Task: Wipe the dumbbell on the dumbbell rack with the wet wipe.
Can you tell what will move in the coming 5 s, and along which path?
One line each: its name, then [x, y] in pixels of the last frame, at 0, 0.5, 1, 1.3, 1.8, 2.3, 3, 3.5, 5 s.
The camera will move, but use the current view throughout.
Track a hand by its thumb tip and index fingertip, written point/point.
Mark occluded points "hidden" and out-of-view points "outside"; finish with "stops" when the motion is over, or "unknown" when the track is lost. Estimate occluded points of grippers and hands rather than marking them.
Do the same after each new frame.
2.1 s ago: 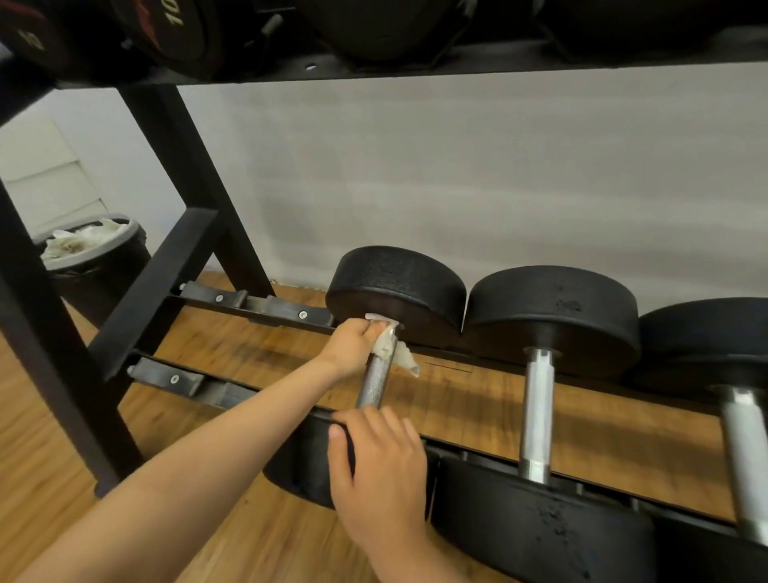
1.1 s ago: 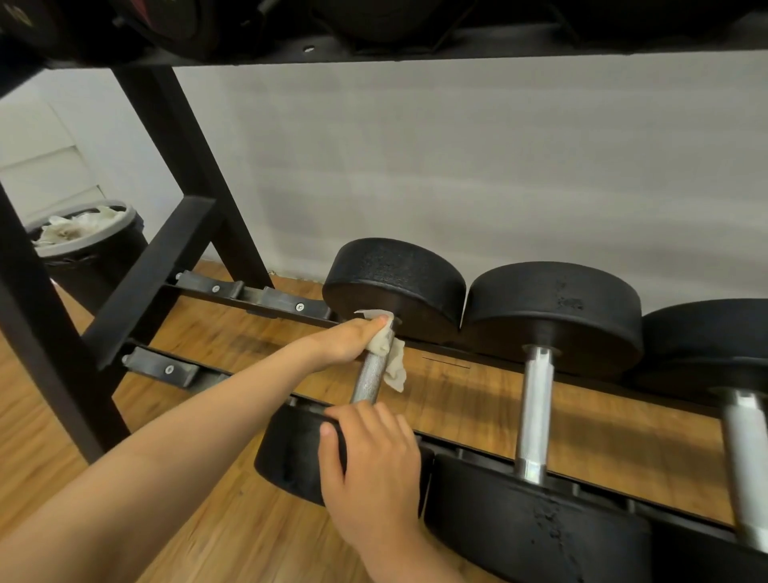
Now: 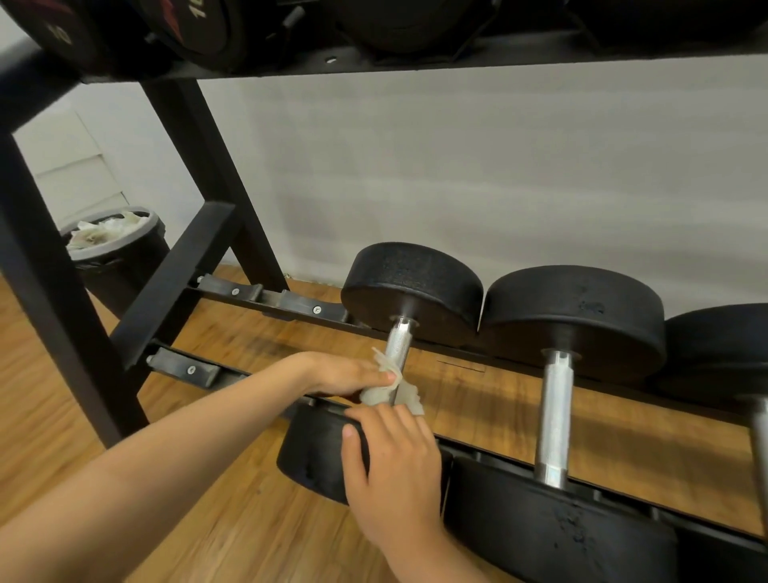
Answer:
white wet wipe: [394, 387] [371, 404] [362, 399] [387, 352] [376, 391] [403, 392] [435, 355] [412, 345] [413, 347]
left hand: [398, 373]/[398, 386] [384, 414]/[372, 414] [376, 405]/[346, 402] [401, 343]/[390, 358] [388, 402]/[366, 401] [408, 402]/[399, 376] [365, 370]/[363, 391] [365, 371]/[363, 399] [338, 371]/[334, 374]
right hand: [348, 420]/[341, 418] [404, 402]/[389, 389] [422, 398]/[400, 389] [420, 401]/[401, 389] [416, 397]/[401, 388] [402, 388]/[396, 368] [456, 347]/[453, 347] [411, 335]/[406, 339] [395, 348]/[403, 348]

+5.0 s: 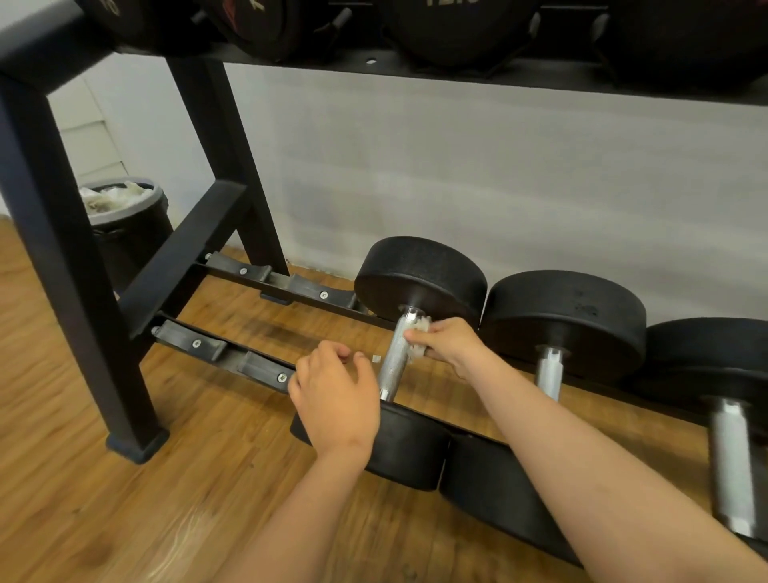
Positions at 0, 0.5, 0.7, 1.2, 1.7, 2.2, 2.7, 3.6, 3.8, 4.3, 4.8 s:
white wet wipe: [419, 335] [417, 334] [426, 335] [426, 337] [415, 335] [413, 333] [414, 349] [397, 393] [396, 392] [396, 383] [385, 395]
left hand: [356, 350]/[352, 352] [355, 350]/[357, 356] [356, 348]/[358, 355] [356, 349]/[360, 361] [358, 349]/[362, 360] [356, 348]/[365, 366] [353, 350]/[363, 365] [327, 368]/[331, 369] [327, 368]/[332, 368] [332, 367]/[333, 368] [333, 365]/[332, 369]
right hand: [403, 335]/[409, 336] [403, 333]/[406, 333] [424, 329]/[428, 324] [434, 323]/[423, 326] [401, 325]/[406, 335] [401, 322]/[411, 326] [400, 346]/[412, 348] [374, 394]/[396, 379] [373, 388]/[397, 377] [373, 397]/[396, 383] [376, 409]/[381, 378]

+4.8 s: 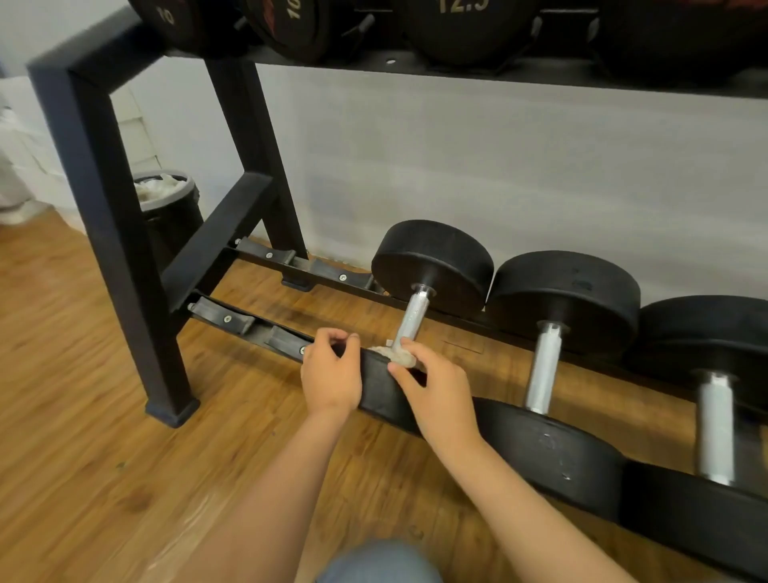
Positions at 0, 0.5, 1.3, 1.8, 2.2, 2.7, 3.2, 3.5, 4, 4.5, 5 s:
white wet wipe: [397, 355] [385, 371] [439, 405] [393, 366] [373, 386] [358, 362] [352, 356] [339, 352] [320, 369] [317, 365] [330, 407]
left hand: [352, 331]/[351, 335] [350, 329]/[350, 338] [350, 329]/[353, 349] [340, 365]/[331, 325] [370, 403]/[371, 349] [400, 424]/[392, 362] [393, 426]/[351, 335] [383, 420]/[336, 333] [375, 436]/[327, 350] [365, 420]/[334, 351] [373, 430]/[346, 379]
right hand: [389, 365]/[394, 341] [380, 412]/[389, 362] [397, 428]/[450, 393] [367, 410]/[393, 358] [375, 398]/[386, 343] [428, 350]/[417, 336] [425, 351]/[411, 344] [425, 351]/[410, 344] [372, 338]/[368, 342] [348, 339]/[361, 353] [353, 338]/[362, 355]

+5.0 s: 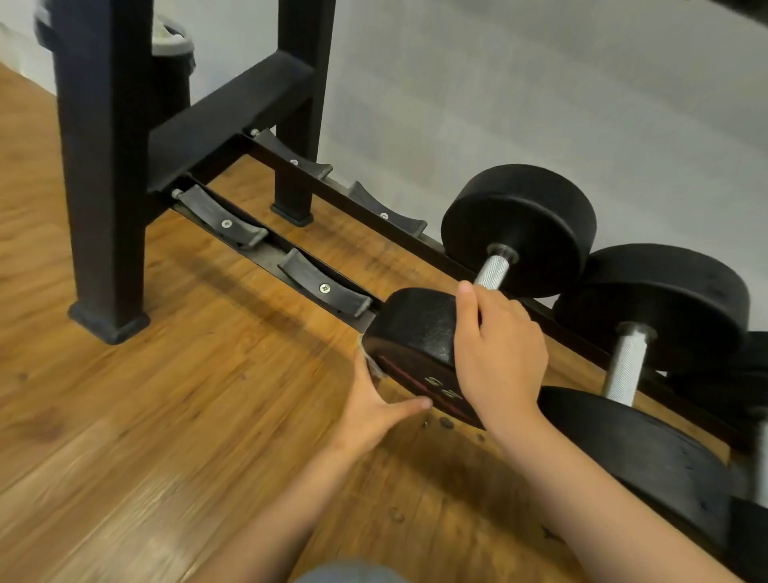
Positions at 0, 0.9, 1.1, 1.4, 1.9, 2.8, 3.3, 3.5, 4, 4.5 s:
white wet wipe: [371, 363] [372, 315] [375, 311] [429, 311] [662, 364] [667, 448] [624, 427] [702, 465] [747, 504] [749, 499]
left hand: [440, 404]/[386, 334] [421, 391]/[398, 332] [421, 396]/[397, 322] [445, 395]/[440, 286] [630, 380]/[667, 335] [711, 579]/[673, 424] [657, 560]/[627, 402] outside/[714, 457] [741, 514]/[763, 422] [678, 423]/[637, 365]
right hand: [471, 283]/[453, 309] [475, 282]/[454, 313] [481, 283]/[455, 311] [483, 285]/[458, 314] [756, 400]/[721, 360] [726, 440]/[677, 415] [765, 456]/[681, 418] [730, 445]/[691, 425] [763, 534]/[764, 459] [749, 519]/[735, 447]

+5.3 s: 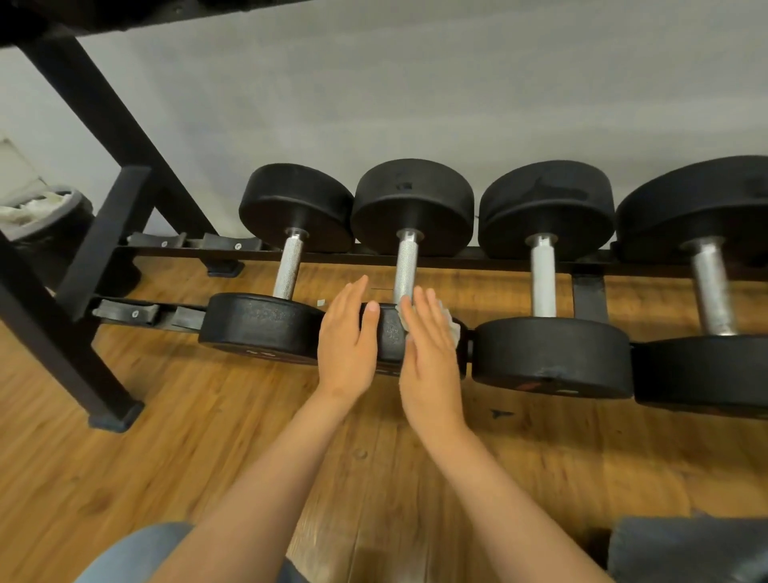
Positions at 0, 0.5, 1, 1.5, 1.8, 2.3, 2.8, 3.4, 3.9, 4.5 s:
white wet wipe: [432, 321] [435, 274] [409, 257] [418, 252] [418, 255] [410, 259] [411, 256] [410, 258] [410, 271] [421, 295]
left hand: [372, 298]/[365, 273] [362, 277]/[364, 263] [365, 278]/[375, 277] [365, 276]/[377, 279] [366, 273]/[378, 279] [366, 270]/[381, 280] [370, 271]/[384, 284] [372, 271]/[384, 287] [373, 273]/[383, 286] [361, 274]/[368, 279]
right hand: [406, 331]/[408, 288] [452, 247]/[458, 244] [411, 238]/[404, 243] [416, 250]/[425, 245] [415, 246]/[416, 245] [404, 264]/[405, 248] [404, 239]/[403, 250] [400, 235]/[407, 251] [401, 250]/[402, 261] [402, 292]/[408, 290]

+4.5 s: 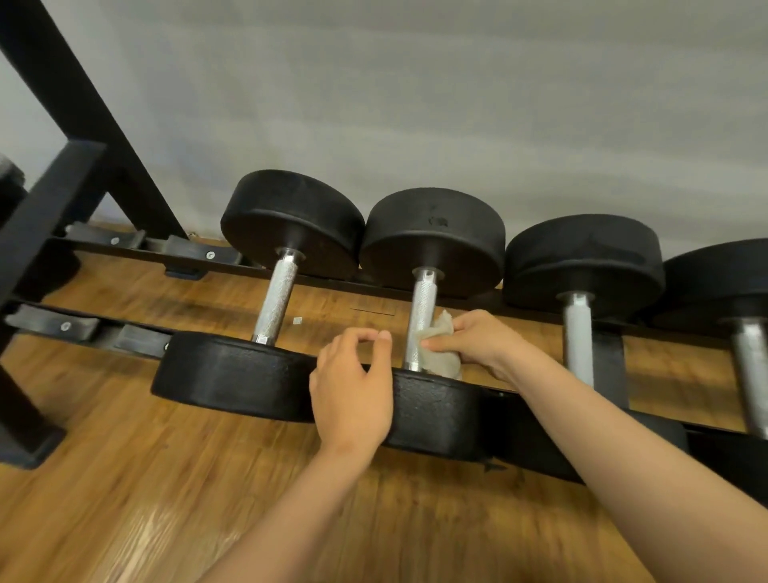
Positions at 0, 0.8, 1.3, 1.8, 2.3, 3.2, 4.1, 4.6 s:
white wet wipe: [439, 349] [428, 353] [437, 311] [437, 314] [434, 350] [391, 296] [416, 288] [413, 288]
left hand: [381, 328]/[386, 332] [383, 324]/[389, 335] [383, 324]/[395, 338] [384, 325]/[397, 342] [383, 326]/[393, 342] [373, 280]/[368, 288] [431, 281]/[410, 281] [436, 280]/[413, 282]
right hand: [418, 344]/[422, 339] [410, 372]/[413, 362] [422, 284]/[433, 290] [424, 291]/[428, 301] [417, 371]/[427, 366] [436, 325]/[440, 329] [459, 325]/[444, 342] [458, 325]/[444, 345]

